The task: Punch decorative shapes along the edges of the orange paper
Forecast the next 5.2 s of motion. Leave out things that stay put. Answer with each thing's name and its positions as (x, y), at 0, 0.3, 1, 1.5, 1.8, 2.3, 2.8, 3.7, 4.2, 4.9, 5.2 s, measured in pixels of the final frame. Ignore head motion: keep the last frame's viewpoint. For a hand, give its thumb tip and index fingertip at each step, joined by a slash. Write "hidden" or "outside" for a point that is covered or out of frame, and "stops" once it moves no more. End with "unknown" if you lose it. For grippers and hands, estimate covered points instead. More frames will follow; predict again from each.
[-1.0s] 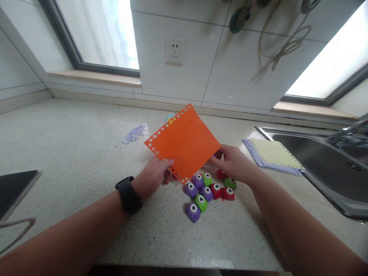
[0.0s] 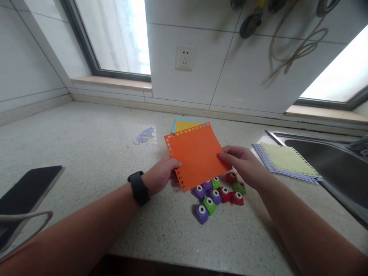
orange paper sheet: (197, 155) (201, 147) (202, 142) (201, 144) (196, 140) (187, 131) (188, 132) (187, 130) (186, 127) (191, 130) (192, 140)
purple craft punch: (216, 196) (216, 196) (216, 196) (216, 196) (216, 196) (216, 196) (214, 192) (220, 153) (215, 156) (210, 165) (210, 165)
left hand: (182, 166)/(182, 170) (183, 163)/(187, 168) (188, 160)/(188, 169) (189, 163)/(185, 170) (188, 158)/(185, 165) (186, 153)/(181, 160) (184, 152)/(182, 159) (182, 149)/(179, 155) (181, 149)/(180, 154) (183, 151)/(182, 157) (185, 152)/(184, 160)
right hand: (219, 153)/(219, 159) (222, 149)/(223, 153) (224, 146)/(224, 150) (224, 147)/(223, 150) (227, 144)/(223, 147) (212, 193)/(214, 189) (216, 200)/(214, 191) (219, 155)/(221, 150) (217, 154)/(215, 150) (212, 164)/(208, 155) (210, 164)/(202, 155)

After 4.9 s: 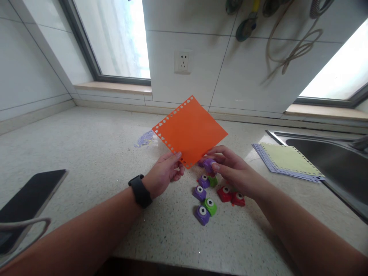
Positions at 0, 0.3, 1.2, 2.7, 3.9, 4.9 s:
orange paper sheet: (190, 132) (192, 142) (187, 142) (181, 140) (181, 138) (182, 137)
purple craft punch: (209, 166) (210, 166) (217, 169) (217, 158) (211, 168) (210, 168)
left hand: (183, 152)/(182, 158) (185, 154)/(184, 161) (192, 164)/(185, 176) (189, 160)/(185, 178) (192, 162)/(190, 170) (193, 163)/(191, 164)
right hand: (211, 165)/(207, 156) (209, 165)/(201, 156) (216, 175)/(208, 166) (213, 163)/(213, 156) (207, 167)/(205, 170) (206, 166)/(205, 171)

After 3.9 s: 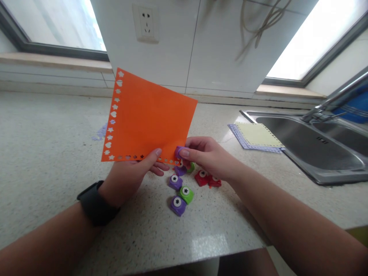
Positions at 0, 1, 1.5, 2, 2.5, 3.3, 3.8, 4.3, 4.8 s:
orange paper sheet: (147, 121) (148, 120) (148, 119) (147, 119) (147, 120) (147, 119) (145, 117) (148, 118) (161, 126)
purple craft punch: (182, 153) (181, 152) (180, 153) (181, 152) (181, 152) (182, 152) (180, 151) (195, 135) (193, 144)
left hand: (163, 149)/(162, 159) (164, 150)/(163, 151) (165, 150)/(164, 151) (164, 150)/(160, 151) (165, 151)/(162, 157) (165, 152)/(162, 154) (164, 150)/(161, 157) (159, 145)/(159, 149) (158, 148)/(158, 155)
right hand: (178, 152)/(177, 156) (178, 151)/(178, 156) (177, 151)/(178, 157) (177, 149)/(180, 157) (177, 150)/(180, 157) (175, 151)/(180, 158) (175, 150)/(179, 156) (192, 132)/(191, 137) (190, 140)/(189, 144)

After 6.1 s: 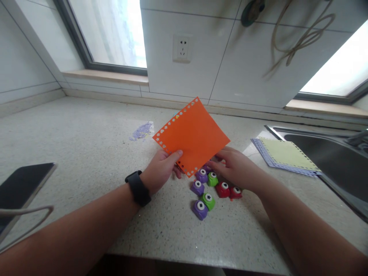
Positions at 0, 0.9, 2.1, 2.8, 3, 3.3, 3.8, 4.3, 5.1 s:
orange paper sheet: (191, 137) (183, 132) (181, 131) (177, 134) (177, 136) (178, 138) (178, 139) (179, 139) (182, 133)
green craft punch: (208, 201) (208, 201) (210, 189) (239, 136) (242, 137) (243, 137) (241, 139) (228, 146) (209, 158)
left hand: (186, 152)/(188, 154) (181, 147)/(181, 147) (183, 147)/(181, 148) (185, 155)/(183, 162) unknown
right hand: (207, 162)/(204, 161) (211, 158)/(205, 156) (216, 196)/(214, 192) (237, 141)/(242, 131) (236, 145)/(244, 133) (237, 147)/(247, 133) (236, 149)/(246, 135) (226, 156)/(229, 139) (208, 156)/(204, 162)

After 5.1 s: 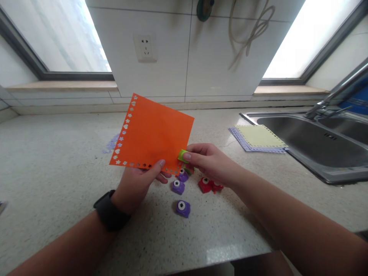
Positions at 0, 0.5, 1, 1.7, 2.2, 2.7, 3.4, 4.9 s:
orange paper sheet: (154, 136) (153, 137) (153, 136) (154, 134) (154, 134) (153, 133) (161, 134) (171, 137)
green craft punch: (184, 156) (182, 159) (182, 158) (182, 159) (183, 159) (182, 159) (193, 158) (194, 167)
left hand: (165, 160)/(165, 165) (166, 161)/(165, 167) (166, 161)/(166, 165) (167, 162)/(167, 166) (167, 162)/(167, 169) (167, 163)/(166, 171) (161, 158)/(160, 164) (168, 163)/(165, 172)
right hand: (181, 156)/(179, 161) (178, 158)/(182, 166) (179, 157)/(182, 166) (178, 158)/(182, 166) (177, 159)/(182, 166) (177, 160)/(181, 164) (187, 157)/(192, 161) (194, 139)/(194, 141)

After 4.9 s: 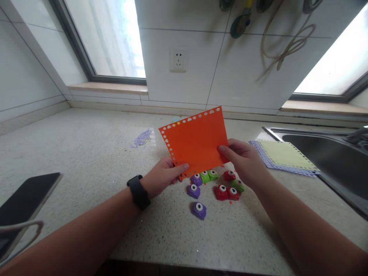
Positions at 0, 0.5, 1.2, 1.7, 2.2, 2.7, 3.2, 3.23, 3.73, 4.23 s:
orange paper sheet: (195, 143) (186, 138) (182, 136) (173, 134) (169, 141) stops
red craft punch: (221, 192) (221, 192) (216, 179) (239, 139) (241, 149) (244, 152) (241, 153) (241, 153) (239, 153) (236, 154)
left hand: (190, 165)/(186, 174) (187, 160)/(184, 167) (187, 159)/(185, 164) (187, 158)/(182, 161) (186, 161)/(182, 167) stops
right hand: (218, 147)/(216, 149) (220, 164)/(228, 166) (219, 182)/(213, 179) (238, 141)/(239, 135) (227, 163)/(243, 143) (228, 167)/(243, 146) (226, 168)/(239, 147) (226, 168)/(238, 148) (224, 168)/(235, 148) (222, 167)/(231, 149)

